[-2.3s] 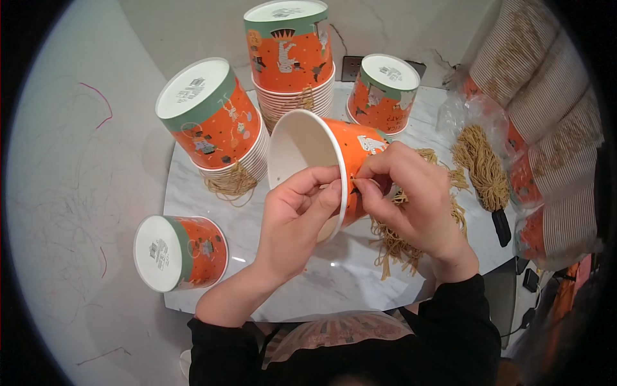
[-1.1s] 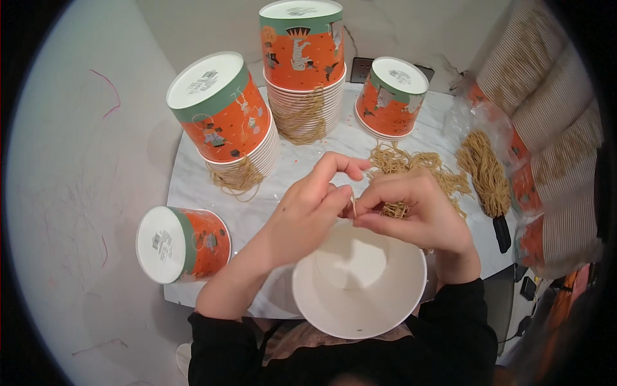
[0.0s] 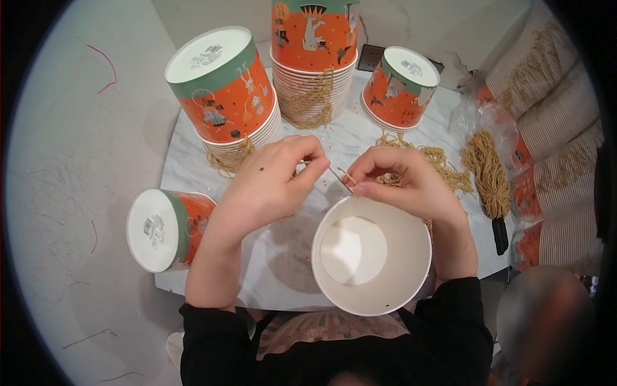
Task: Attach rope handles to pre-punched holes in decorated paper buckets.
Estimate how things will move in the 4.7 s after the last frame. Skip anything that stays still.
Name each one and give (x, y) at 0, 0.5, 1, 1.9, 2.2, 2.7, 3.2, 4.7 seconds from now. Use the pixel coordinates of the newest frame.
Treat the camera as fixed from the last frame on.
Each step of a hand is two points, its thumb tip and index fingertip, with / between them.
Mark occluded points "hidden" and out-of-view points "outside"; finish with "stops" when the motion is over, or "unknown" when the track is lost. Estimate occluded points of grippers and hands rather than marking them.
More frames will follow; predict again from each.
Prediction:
orange and green paper bucket: (370, 254) (369, 249) (369, 250) (369, 250) (368, 250) (368, 251) (368, 251) (376, 238)
tan rope handle: (334, 175) (327, 174) (332, 169) (353, 187) (360, 179) (356, 184) (356, 188) (371, 165)
left hand: (324, 163)/(311, 165) (330, 182)/(319, 169) (343, 178)/(335, 169) (349, 176)/(352, 172) (352, 171)/(354, 171) (351, 171)/(353, 170) (354, 182)/(358, 177) (364, 157)/(366, 149)
right hand: (358, 193)/(358, 187) (361, 169)/(361, 168) (364, 179)/(365, 172) (363, 194)/(366, 182) (357, 191)/(370, 175) (366, 184)/(371, 175) (365, 192)/(369, 181) (379, 158)/(379, 154)

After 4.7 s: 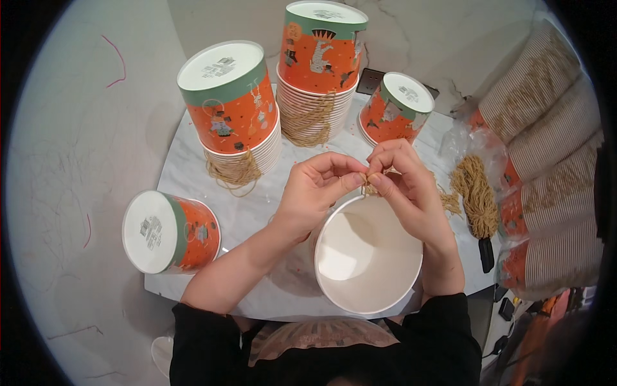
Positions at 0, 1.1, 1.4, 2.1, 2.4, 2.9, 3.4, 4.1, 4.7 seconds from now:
orange and green paper bucket: (367, 253) (361, 246) (361, 242) (358, 245) (357, 245) (360, 261) stops
tan rope handle: (365, 184) (358, 176) (346, 181) (349, 186) (341, 184) (343, 199) (343, 200) (348, 198) (330, 182)
left hand: (360, 176)/(362, 169) (356, 177)/(350, 170) (337, 185)/(340, 187) (347, 178)/(347, 185) (333, 177)/(330, 182) (329, 188)/(327, 191) (335, 190)/(330, 196) (337, 178)/(335, 176) (315, 166)/(313, 156)
right hand: (374, 178)/(374, 174) (364, 182)/(367, 176) (364, 177)/(363, 177) (353, 192)/(361, 183) (358, 191)/(364, 184) (363, 209)/(369, 200) (351, 203)/(356, 201) (345, 188)/(345, 193) (345, 195)/(345, 202)

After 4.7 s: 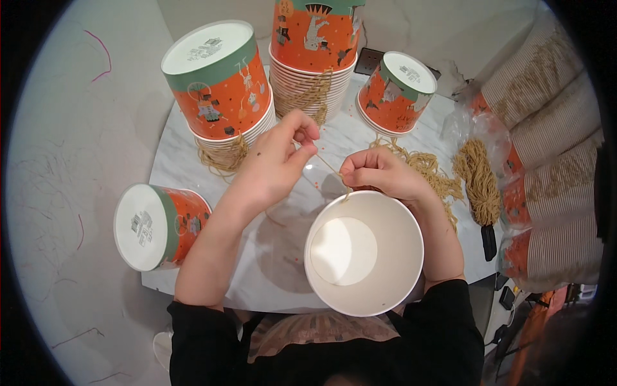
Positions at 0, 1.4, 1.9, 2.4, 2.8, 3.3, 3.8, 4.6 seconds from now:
orange and green paper bucket: (363, 253) (361, 264) (361, 264) (361, 264) (361, 264) (361, 264) (361, 264) (370, 207)
tan rope handle: (329, 166) (359, 146) (372, 173) (367, 165) (366, 167) (370, 174) (397, 139) (385, 191)
left hand: (313, 149)/(311, 139) (324, 174)/(327, 162) (367, 186)/(375, 158) (355, 164)/(349, 162) (355, 166)/(354, 167) (362, 179)/(359, 177) (365, 329)/(386, 293) (371, 213)/(373, 175)
right hand: (345, 180)/(346, 187) (475, 107)/(471, 110) (387, 171)/(386, 183) (377, 172)/(380, 165) (384, 170)/(386, 165) (384, 176)/(383, 165) (427, 138)/(428, 134) (401, 186)/(404, 177)

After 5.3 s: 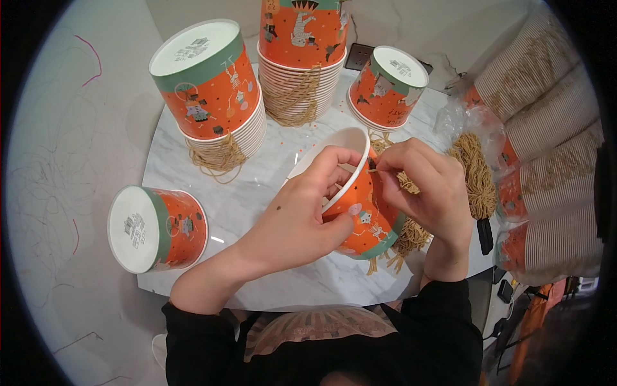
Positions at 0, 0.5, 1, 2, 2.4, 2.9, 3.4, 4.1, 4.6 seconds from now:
orange and green paper bucket: (355, 203) (353, 205) (344, 215) (349, 256) (361, 262) (365, 256) (364, 256) (360, 246) (361, 246)
tan rope handle: (373, 193) (372, 191) (362, 169) (364, 196) (348, 196) (331, 190) (307, 231) (309, 238) (309, 242)
left hand: (357, 212)/(362, 166) (358, 210)/(364, 160) (354, 181)/(362, 176) (345, 207)/(349, 195) (335, 198)/(333, 187) (330, 203)/(331, 185) (330, 195)/(334, 147) (319, 177)/(323, 156) (315, 186)/(316, 175)
right hand: (383, 175)/(390, 167) (378, 179)/(385, 169) (371, 187)/(377, 177) (380, 202)/(373, 188) (357, 203)/(357, 194) (358, 204)/(353, 197) (351, 205)/(346, 199) (355, 192)/(350, 186) (355, 170)/(350, 164)

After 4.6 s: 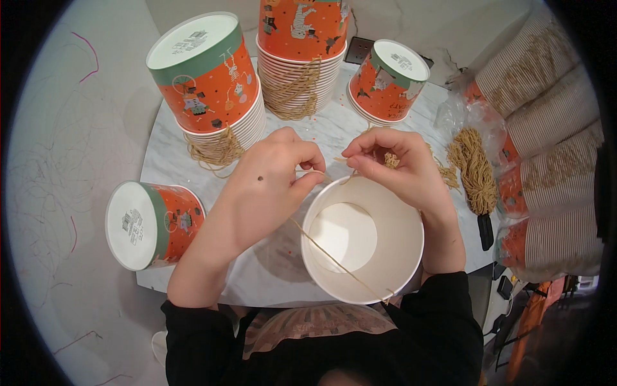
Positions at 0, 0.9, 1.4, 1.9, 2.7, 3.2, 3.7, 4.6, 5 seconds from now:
orange and green paper bucket: (362, 240) (360, 240) (361, 246) (362, 243) (357, 243) (355, 238) (349, 243) (349, 234) (347, 236)
tan rope handle: (308, 236) (314, 231) (315, 241) (314, 236) (312, 226) (317, 228) (309, 225) (308, 221) (305, 229)
left hand: (315, 179)/(316, 168) (324, 176)/(321, 171) (330, 182)/(337, 182) (331, 170)/(336, 176) (333, 174)/(334, 168) (338, 162)/(340, 154) (333, 162)/(334, 155) (342, 153)/(346, 147) (336, 162)/(339, 152)
right hand: (356, 163)/(350, 157) (349, 176)/(345, 158) (352, 185)/(351, 174) (344, 192)/(358, 180) (350, 182)/(354, 172) (357, 171)/(361, 160) (349, 174)/(352, 166) (357, 163)/(360, 154) (354, 168)/(358, 159)

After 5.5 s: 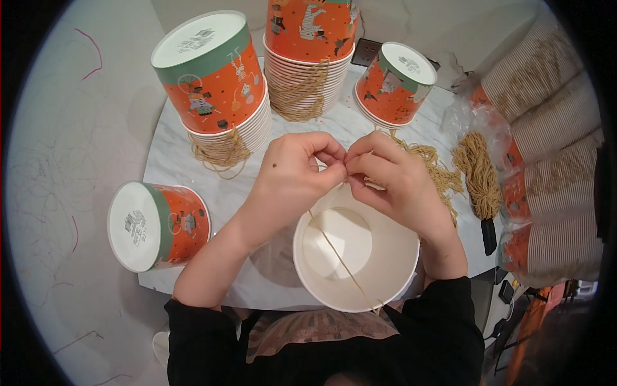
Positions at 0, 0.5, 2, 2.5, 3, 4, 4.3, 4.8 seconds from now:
orange and green paper bucket: (356, 247) (364, 236) (367, 236) (365, 232) (365, 235) stops
tan rope handle: (320, 229) (326, 220) (336, 224) (326, 218) (325, 217) (318, 219) stops
left hand: (338, 167)/(342, 163) (357, 152)/(360, 146) (356, 152)/(355, 151) (341, 162)/(344, 162) (348, 163)/(345, 163) (343, 162)/(345, 164) (337, 154)/(339, 155) (343, 176)/(346, 147)
right hand: (354, 183)/(355, 173) (375, 162)/(380, 153) (360, 165)/(368, 154) (362, 161)/(363, 157) (368, 167)/(362, 160) (358, 176)/(365, 166) (361, 178)/(367, 169) (360, 172)/(367, 164)

